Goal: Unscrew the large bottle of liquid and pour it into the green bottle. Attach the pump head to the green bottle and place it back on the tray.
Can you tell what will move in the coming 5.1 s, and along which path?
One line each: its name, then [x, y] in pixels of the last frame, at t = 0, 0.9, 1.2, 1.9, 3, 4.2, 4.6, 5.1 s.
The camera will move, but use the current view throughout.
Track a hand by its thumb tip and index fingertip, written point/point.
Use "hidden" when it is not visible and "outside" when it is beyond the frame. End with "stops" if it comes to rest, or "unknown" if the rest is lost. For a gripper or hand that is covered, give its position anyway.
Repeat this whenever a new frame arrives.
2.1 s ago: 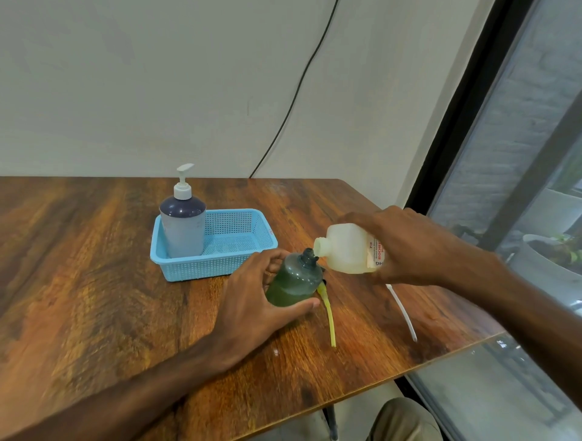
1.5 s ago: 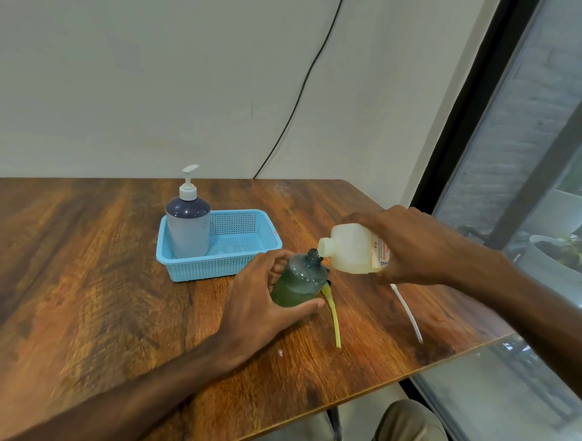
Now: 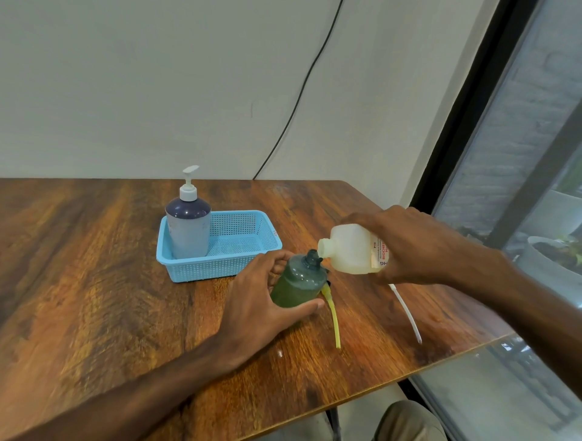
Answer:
large translucent refill bottle: [369, 248] [368, 246] [368, 246] [367, 246] [366, 264] [382, 271] stops
green bottle: [299, 282] [299, 282] [298, 282] [298, 282] [293, 281] [289, 278] stops
green pump head with yellow tube: [326, 289] [326, 289] [326, 289] [326, 289] [326, 289] [326, 289] [320, 279] [329, 282]
left hand: [328, 307]/[299, 256] [328, 306]/[298, 256] [327, 307]/[298, 256] [328, 307]/[298, 255] [320, 296]/[288, 254] [318, 294]/[285, 251] [316, 298]/[284, 250] [313, 292]/[286, 253]
right hand: [361, 276]/[338, 218] [362, 275]/[339, 217] [362, 275]/[338, 218] [361, 273]/[337, 216] [351, 277]/[364, 233] [336, 291]/[330, 269] [312, 276]/[311, 275] [319, 287]/[323, 272]

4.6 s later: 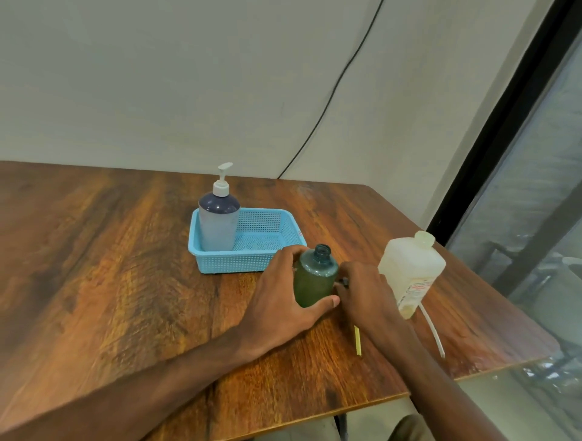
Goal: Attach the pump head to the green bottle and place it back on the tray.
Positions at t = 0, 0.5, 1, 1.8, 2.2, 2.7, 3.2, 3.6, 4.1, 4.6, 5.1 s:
green bottle: [315, 277] [314, 280] [313, 279] [313, 278] [310, 282] [313, 288] [317, 290] stops
green pump head with yellow tube: [346, 283] [356, 287] [360, 252] [345, 176] [326, 245] [328, 241] [329, 242] stops
left hand: [342, 301]/[312, 251] [340, 295]/[314, 254] [340, 293]/[311, 253] [340, 294]/[310, 251] [335, 296]/[314, 253] [325, 251]/[327, 234] [357, 249]/[345, 233] [316, 251]/[316, 243] [357, 246]/[352, 235] [317, 253]/[324, 237] [349, 252]/[341, 229]
right hand: [336, 280]/[335, 278] [344, 291]/[349, 276] [346, 256]/[356, 235] [336, 187]/[354, 168] [313, 258]/[335, 245] [313, 269]/[313, 243] [314, 274]/[319, 248] [313, 270]/[314, 249] [315, 272]/[321, 248] [312, 270]/[314, 247] [316, 273]/[320, 248]

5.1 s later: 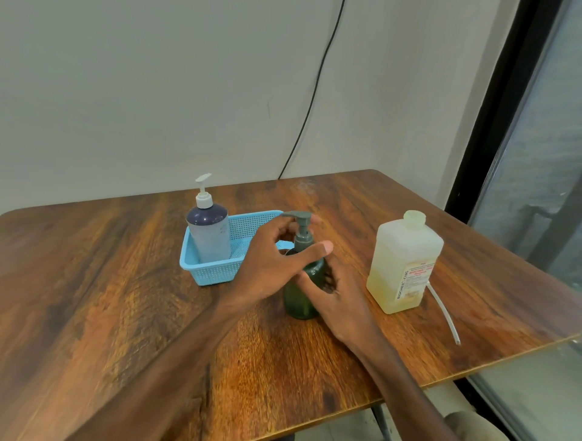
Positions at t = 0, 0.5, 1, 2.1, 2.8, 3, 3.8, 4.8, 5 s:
left hand: [328, 245]/[318, 222] [315, 245]/[309, 234] [306, 238]/[306, 224] [329, 252]/[300, 238] [300, 247]/[303, 222] [308, 254]/[317, 227] [313, 252]/[302, 223] [316, 248]/[307, 233] [320, 250]/[308, 232]

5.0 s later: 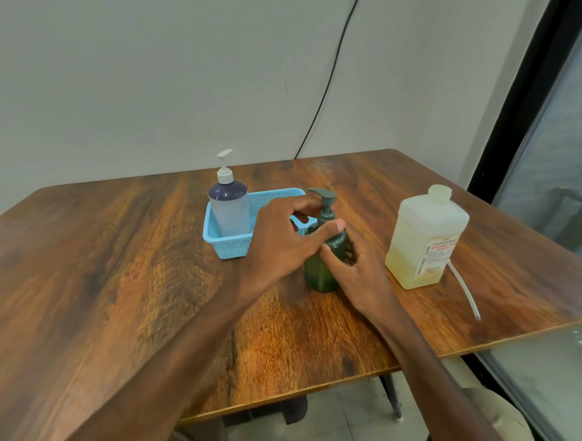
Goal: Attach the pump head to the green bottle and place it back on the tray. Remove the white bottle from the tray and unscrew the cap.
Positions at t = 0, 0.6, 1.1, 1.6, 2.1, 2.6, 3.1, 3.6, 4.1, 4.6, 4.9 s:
green bottle: [324, 260] [325, 260] [326, 259] [325, 258] [325, 258] [328, 258] [307, 187] [282, 204] stops
green pump head with yellow tube: [326, 214] [327, 215] [328, 213] [327, 218] [327, 218] [329, 219] [317, 137] [282, 174] [276, 171] stops
left hand: [342, 224]/[330, 206] [335, 226]/[334, 218] [335, 225]/[340, 215] [319, 246]/[313, 217] [330, 266]/[301, 232] [321, 273]/[303, 228] [269, 244]/[278, 216] [269, 240]/[281, 216] [253, 219]/[252, 210] [218, 221]/[206, 202] [211, 217]/[200, 198]
right hand: [318, 243]/[319, 221] [315, 243]/[320, 209] [314, 244]/[324, 210] [330, 267]/[346, 231] [378, 271]/[380, 261] [314, 254]/[342, 213] [292, 170]/[313, 146] [266, 199]/[283, 184] [251, 184]/[264, 170] [196, 203]/[226, 181] [204, 199]/[226, 176]

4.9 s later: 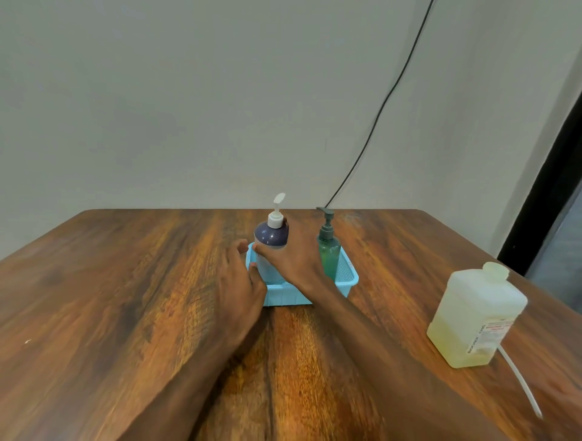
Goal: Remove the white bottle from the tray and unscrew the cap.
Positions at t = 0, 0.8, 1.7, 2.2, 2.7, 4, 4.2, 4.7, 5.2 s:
white bottle with purple top: [271, 252] [372, 336] [365, 334] [367, 332] [366, 333] [365, 332] [365, 333] [366, 332] [348, 324]
white pump head: [276, 216] [383, 292] [377, 288] [376, 287] [378, 286] [376, 283] [377, 284] [421, 201] [422, 221]
left hand: [255, 262]/[247, 243] [385, 366]/[375, 290] [368, 352]/[370, 281] [369, 353]/[367, 283] [366, 354]/[366, 285] [366, 354]/[366, 284] [366, 354]/[363, 282] [368, 353]/[370, 285] [352, 348]/[350, 278]
right hand: [253, 246]/[275, 225] [364, 347]/[390, 297] [385, 307]/[373, 276] [380, 299]/[377, 264] [365, 298]/[373, 265] [374, 297]/[373, 269] [370, 299]/[374, 271] [419, 212]/[429, 186] [417, 226]/[418, 206]

